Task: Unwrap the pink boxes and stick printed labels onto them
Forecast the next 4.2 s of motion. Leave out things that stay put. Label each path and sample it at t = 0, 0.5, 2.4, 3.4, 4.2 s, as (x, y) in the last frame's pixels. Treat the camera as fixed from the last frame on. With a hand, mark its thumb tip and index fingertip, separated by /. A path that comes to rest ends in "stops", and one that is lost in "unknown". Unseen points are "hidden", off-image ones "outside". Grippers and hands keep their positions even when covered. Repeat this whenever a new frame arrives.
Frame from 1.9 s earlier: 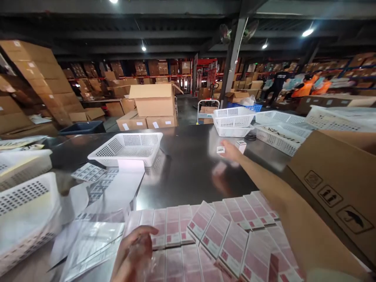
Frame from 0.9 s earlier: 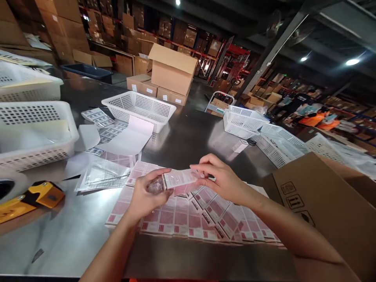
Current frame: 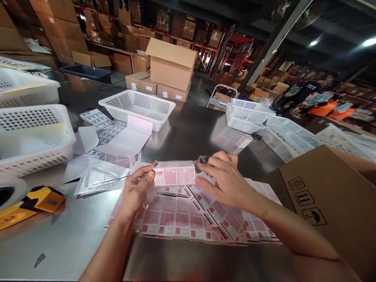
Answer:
pink box: (175, 174) (167, 173) (182, 178) stops
pink box: (244, 141) (244, 141) (206, 140) (179, 194) (178, 203)
clear plastic wrapper: (175, 172) (142, 177) hidden hidden hidden
clear plastic wrapper: hidden hidden (208, 139) (175, 194) (179, 198)
left hand: (153, 170)/(154, 168) (137, 171)/(138, 180) unknown
right hand: (197, 177)/(195, 170) (175, 176)/(176, 163) (207, 144)/(207, 138) (191, 196)/(184, 189) (212, 182)/(205, 180)

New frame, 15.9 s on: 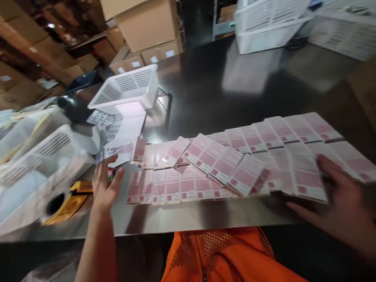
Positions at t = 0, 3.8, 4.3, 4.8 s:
bunch of pink boxes: hidden hidden (221, 169) (255, 166)

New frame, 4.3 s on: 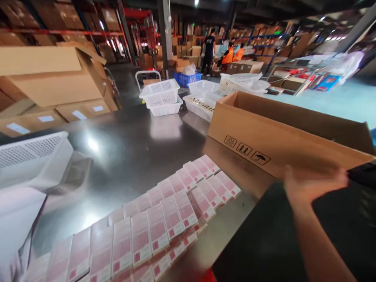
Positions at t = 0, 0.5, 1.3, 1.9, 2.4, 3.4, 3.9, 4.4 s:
bunch of pink boxes: (147, 233) (172, 214) (180, 203) (87, 228) (81, 247) (84, 246) (65, 268) (65, 268)
pink box: hidden hidden hidden hidden hidden (166, 207) (176, 203) (185, 198)
right hand: (278, 164)/(325, 160) (199, 220)/(187, 180) (178, 225)/(160, 193) (79, 254)/(49, 224) (56, 265)/(65, 226) (56, 251)/(51, 238) (170, 226)/(168, 182) (183, 217)/(172, 188)

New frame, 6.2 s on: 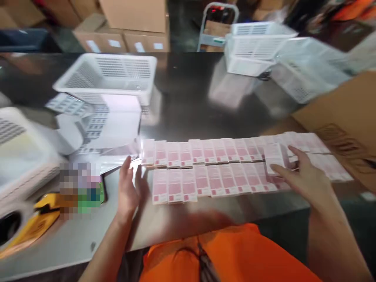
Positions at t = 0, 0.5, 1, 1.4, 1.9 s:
pink box: (275, 160) (134, 175) (145, 188) stops
right hand: (267, 162)/(282, 149) (144, 202)/(138, 191) (147, 149)/(140, 137) (150, 149)/(142, 138) (182, 144)/(175, 137)

